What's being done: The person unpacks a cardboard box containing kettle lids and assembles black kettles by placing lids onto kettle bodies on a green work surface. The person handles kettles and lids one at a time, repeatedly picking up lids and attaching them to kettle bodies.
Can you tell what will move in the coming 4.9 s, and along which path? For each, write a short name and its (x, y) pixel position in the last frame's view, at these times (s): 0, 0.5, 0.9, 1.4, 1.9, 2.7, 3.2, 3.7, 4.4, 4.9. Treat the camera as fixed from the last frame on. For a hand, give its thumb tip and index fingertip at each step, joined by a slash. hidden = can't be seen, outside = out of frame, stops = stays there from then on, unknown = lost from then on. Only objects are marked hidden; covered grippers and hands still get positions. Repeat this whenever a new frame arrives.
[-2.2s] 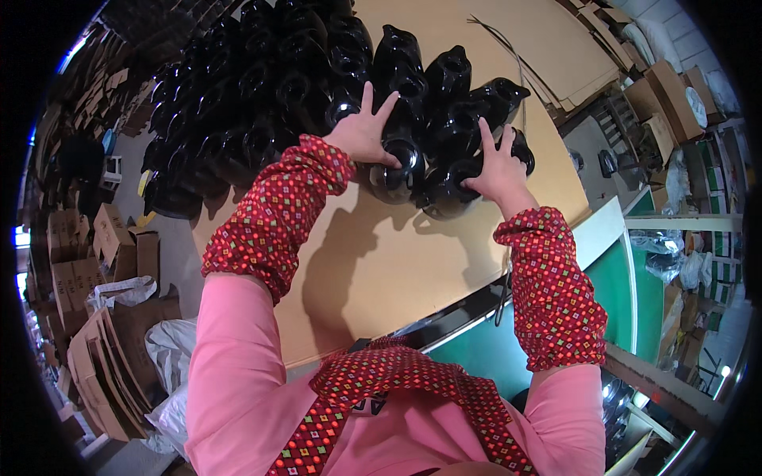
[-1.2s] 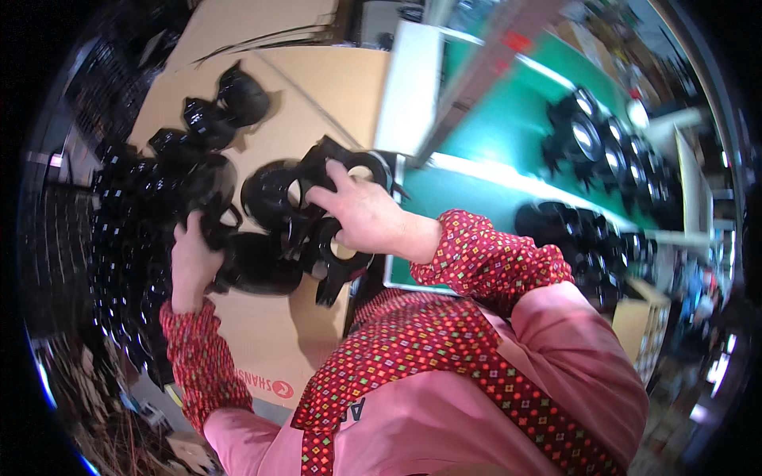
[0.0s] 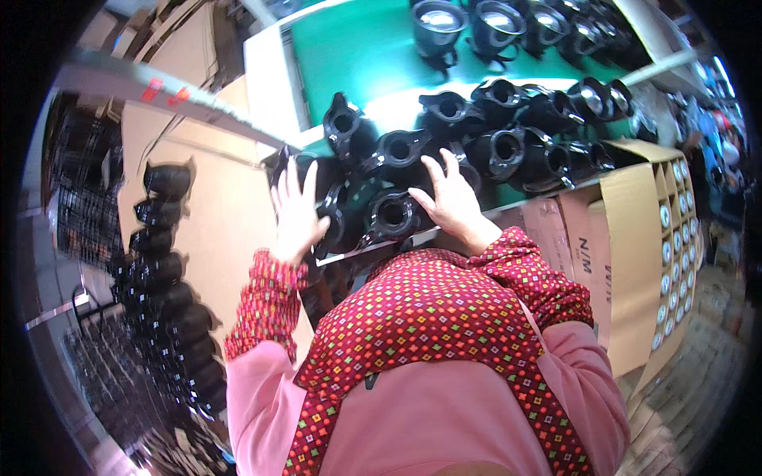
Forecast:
black kettle body: (548, 108) (548, 108) (548, 108) (548, 108) (548, 108) (562, 86) (675, 164) (678, 175) (669, 136) (534, 28)
silvery glass liner with white cap: hidden (674, 218) (674, 218) (662, 220) (685, 222) (634, 183) (642, 198) (646, 202) (625, 131) (568, 34)
left hand: (321, 217)/(310, 164) (301, 232)/(309, 178) (592, 186)/(619, 167) (649, 218)/(652, 215) (693, 221)/(698, 208) (554, 105)/(557, 82) (668, 194)/(671, 155) (675, 210)/(679, 130) (633, 109)/(629, 85) (537, 63)/(517, 36)
right hand: (409, 195)/(423, 159) (557, 224)/(578, 195) (634, 294)/(666, 276) (633, 290)/(661, 276) (683, 254)/(662, 228) (656, 202)/(628, 184) (644, 203)/(622, 184) (655, 196)/(633, 182) (696, 191)/(698, 163) (576, 86)/(575, 80)

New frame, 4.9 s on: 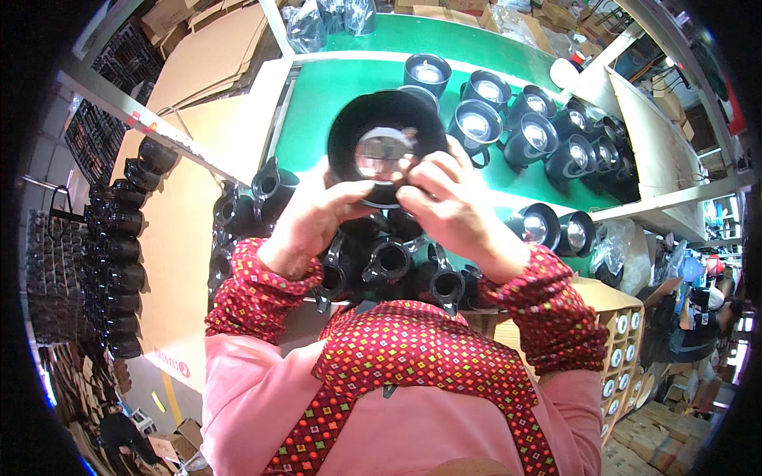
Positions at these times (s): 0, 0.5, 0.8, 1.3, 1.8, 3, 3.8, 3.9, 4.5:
black kettle body: (387, 145) (352, 84) (364, 79) (351, 72) (472, 189) (500, 422) outside outside outside
silvery glass liner with white cap: (386, 155) (350, 86) (363, 79) (350, 75) (468, 195) hidden outside outside outside
left hand: (357, 180)/(369, 151) (336, 92)/(340, 91) (352, 86)/(353, 84) (339, 89)/(333, 67) (438, 228)/(410, 174) (487, 446)/(508, 420) outside outside outside
right hand: (412, 205)/(409, 199) (458, 241)/(462, 224) (530, 319)/(534, 315) (469, 226)/(464, 207) (507, 202)/(511, 173) (461, 424)/(483, 412) outside outside outside

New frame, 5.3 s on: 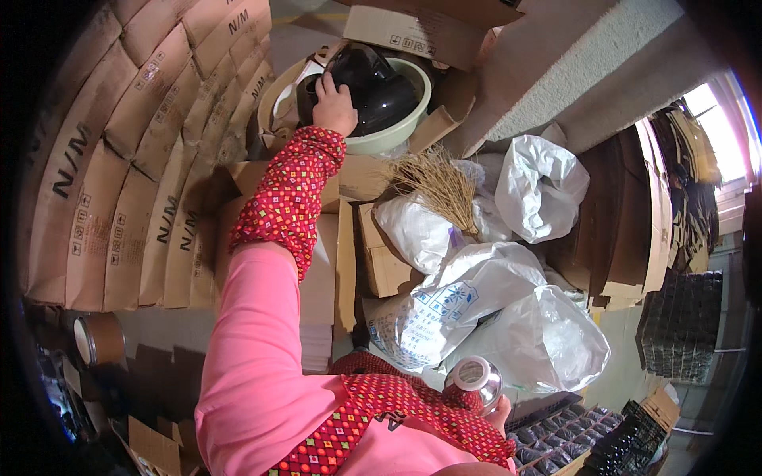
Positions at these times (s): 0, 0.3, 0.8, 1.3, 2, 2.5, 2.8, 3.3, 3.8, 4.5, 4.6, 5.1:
silvery glass liner with white cap: (473, 386) (477, 360) (414, 409) outside outside outside outside outside outside outside outside outside
left hand: (351, 111)/(342, 92) (349, 134)/(336, 109) outside outside outside outside unknown
right hand: (501, 398)/(481, 383) (500, 378)/(480, 358) (467, 400)/(420, 396) outside outside outside outside outside outside outside outside outside

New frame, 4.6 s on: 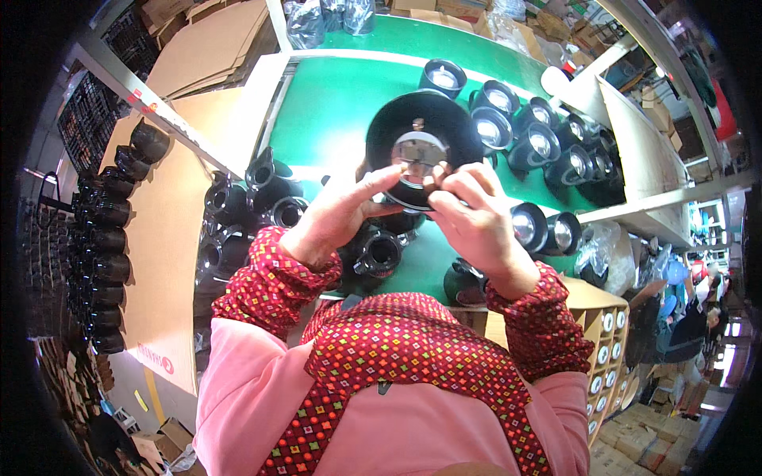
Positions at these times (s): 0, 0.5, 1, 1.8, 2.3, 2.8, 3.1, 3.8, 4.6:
black kettle body: (423, 149) (365, 82) (382, 78) (403, 78) stops
black kettle body: (408, 206) (408, 206) (408, 206) (408, 206) (408, 206) (408, 206) (407, 205) (550, 297) (540, 340)
silvery glass liner with white cap: (419, 158) (364, 83) (382, 77) hidden hidden hidden hidden hidden hidden
silvery glass liner with white cap: hidden hidden hidden (570, 391) (592, 385) (545, 345) (526, 333) (509, 327) (528, 359)
left hand: (382, 163)/(398, 151) (355, 88)/(357, 89) (376, 96)/(376, 80) (450, 115)/(450, 108) (540, 382)/(595, 349) (512, 375)/(566, 313) (388, 212)/(400, 191) (497, 328)/(507, 267) (511, 369)/(565, 301)
right hand: (435, 208)/(439, 206) (418, 205)/(418, 185) (488, 302)/(491, 299) (562, 391)/(578, 383) (582, 403)/(615, 386) (536, 344)/(526, 309) (548, 337)/(515, 310) (527, 340)/(512, 313) (543, 349)/(537, 319)

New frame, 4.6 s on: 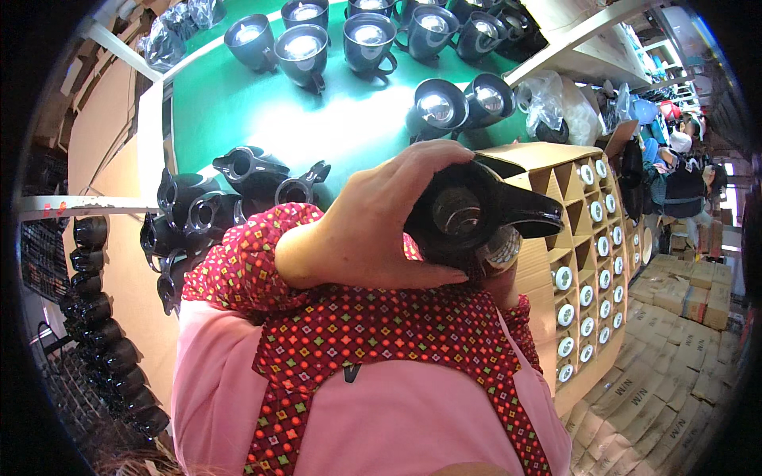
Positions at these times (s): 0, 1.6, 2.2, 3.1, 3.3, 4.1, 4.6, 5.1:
black kettle body: (468, 217) (249, 75) (238, 76) (257, 64) stops
black kettle body: (413, 184) (413, 184) (413, 184) (413, 184) (413, 184) (403, 148) (479, 207) (461, 198)
silvery glass liner with white cap: (494, 244) (249, 73) (233, 69) hidden hidden hidden hidden hidden
silvery glass liner with white cap: (562, 278) (562, 278) (562, 278) (520, 258) (514, 258) (494, 239) (487, 237) (496, 227)
left hand: (451, 266)/(467, 152) (252, 94)/(244, 81) (234, 67)/(226, 73) (516, 287)/(558, 223) (496, 296)/(531, 206) (378, 162)/(370, 130) (454, 261)/(454, 199) (456, 245)/(446, 126)
right hand: (504, 226)/(485, 194) (413, 182)/(418, 172) (561, 273)/(571, 267) (576, 264)/(570, 219) (533, 244)/(504, 218) (534, 253)/(508, 228) (464, 244)/(474, 209) (474, 227)/(465, 188)

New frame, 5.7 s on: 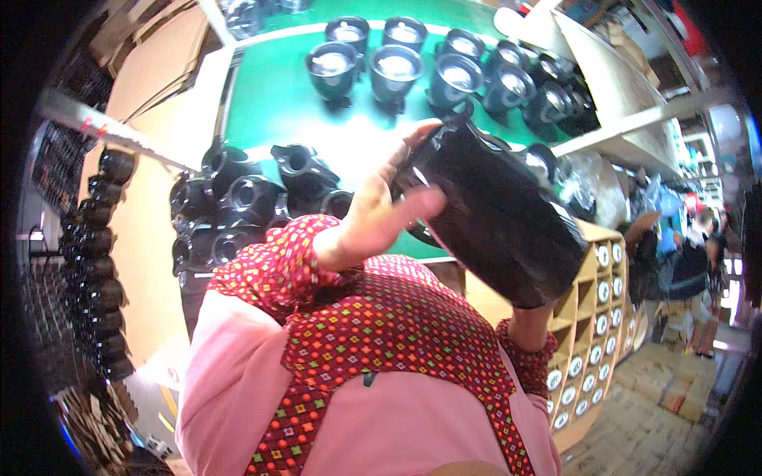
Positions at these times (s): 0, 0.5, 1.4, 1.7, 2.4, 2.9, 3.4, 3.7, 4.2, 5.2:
black kettle body: (494, 212) (313, 97) (296, 59) (282, 64) (297, 54) stops
black kettle body: (341, 205) (341, 205) (341, 205) (341, 205) (341, 205) (341, 205) (341, 205) (349, 213) (443, 213) (453, 230)
silvery glass liner with white cap: (431, 203) (331, 115) (297, 59) (282, 60) hidden hidden hidden hidden hidden hidden
silvery glass liner with white cap: (606, 255) (606, 255) (606, 255) (606, 255) (607, 255) (563, 272) (485, 248) (489, 246) (484, 249) hidden
left hand: (429, 194)/(438, 128) (278, 117)/(304, 104) (287, 81)/(285, 65) (274, 63)/(272, 72) (368, 113)/(368, 98) (513, 295)/(565, 230) (441, 281)/(449, 196) (353, 235)/(343, 211) (404, 263)/(388, 202) (411, 240)/(408, 160)
right hand: (549, 253)/(547, 218) (340, 145)/(337, 139) (456, 241)/(461, 232) (560, 282)/(565, 283) (598, 254)/(611, 248) (550, 288)/(582, 245) (499, 256)/(475, 230) (520, 249)/(478, 232) (502, 257)/(475, 240) (489, 242)/(504, 210)

